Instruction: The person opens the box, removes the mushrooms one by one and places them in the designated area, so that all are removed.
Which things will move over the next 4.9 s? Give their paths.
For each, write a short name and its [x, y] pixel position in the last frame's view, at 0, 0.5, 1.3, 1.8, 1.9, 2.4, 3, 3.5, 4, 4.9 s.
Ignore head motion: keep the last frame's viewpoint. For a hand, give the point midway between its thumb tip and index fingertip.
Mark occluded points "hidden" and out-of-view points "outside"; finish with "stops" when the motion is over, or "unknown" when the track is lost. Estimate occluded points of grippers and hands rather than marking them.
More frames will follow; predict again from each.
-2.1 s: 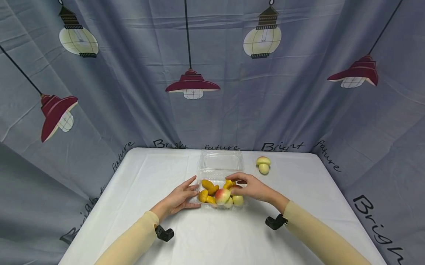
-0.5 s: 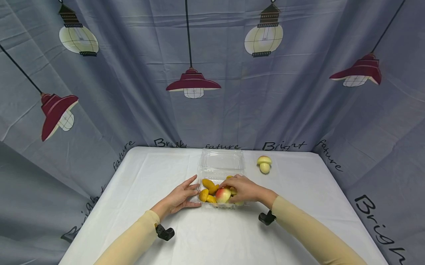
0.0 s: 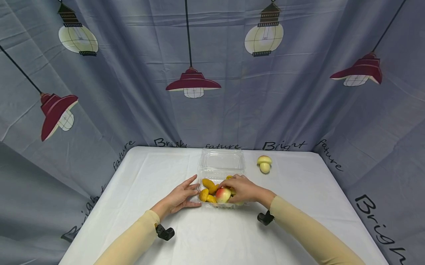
cream mushroom with red-tinted cap: [224, 196] [224, 195] [226, 181] [227, 175] [228, 174] [230, 171] [236, 166] [244, 162] [252, 160] [265, 157]
right hand: [226, 197] [225, 196] [228, 180] [230, 173] [230, 173] [234, 170] [240, 166] [248, 162] [257, 160] [271, 157]

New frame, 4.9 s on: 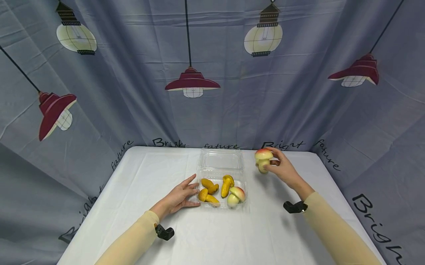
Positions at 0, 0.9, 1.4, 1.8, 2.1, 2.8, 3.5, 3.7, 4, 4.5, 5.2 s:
cream mushroom with red-tinted cap: [264, 157] [276, 155] [281, 156] [283, 157] [285, 158] [285, 160] [283, 163] stops
right hand: [269, 156] [282, 155] [287, 156] [289, 157] [291, 157] [291, 159] [289, 162] stops

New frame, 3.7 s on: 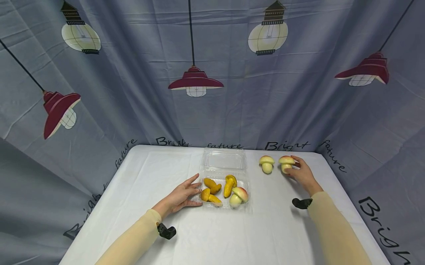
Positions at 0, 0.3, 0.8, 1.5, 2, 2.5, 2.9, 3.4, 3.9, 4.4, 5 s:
right hand: [293, 163] [294, 163] [294, 163] [294, 163] [293, 164] [294, 164] [294, 164] [301, 161] [306, 156] [286, 158] [259, 169]

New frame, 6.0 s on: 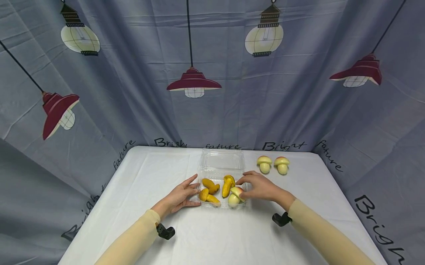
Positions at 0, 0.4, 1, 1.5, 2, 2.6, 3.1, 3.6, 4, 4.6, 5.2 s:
cream mushroom with red-tinted cap: [236, 197] [236, 196] [230, 196] [228, 196] [224, 195] [225, 197] [226, 197] [226, 195] [229, 186] [239, 171] [250, 164]
right hand: [242, 191] [242, 194] [235, 193] [232, 193] [228, 194] [226, 197] [229, 197] [230, 196] [233, 186] [243, 171] [254, 163]

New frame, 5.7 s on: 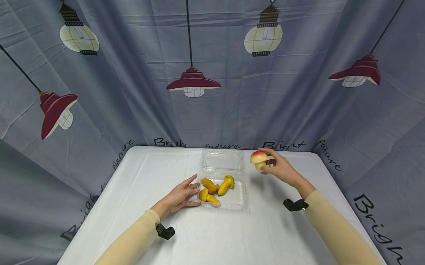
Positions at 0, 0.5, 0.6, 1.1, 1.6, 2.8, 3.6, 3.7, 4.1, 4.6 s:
cream mushroom with red-tinted cap: [259, 160] [274, 157] [278, 157] [291, 156] [300, 158] [303, 165] stops
right hand: [263, 159] [280, 155] [284, 154] [299, 154] [307, 156] [311, 163] stops

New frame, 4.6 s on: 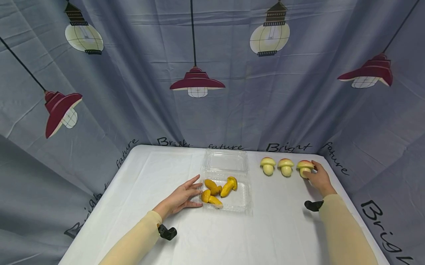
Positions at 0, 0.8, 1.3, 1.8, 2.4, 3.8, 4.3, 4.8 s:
right hand: [316, 166] [318, 168] [318, 169] [323, 168] [321, 160] [277, 158] [260, 163] [247, 170]

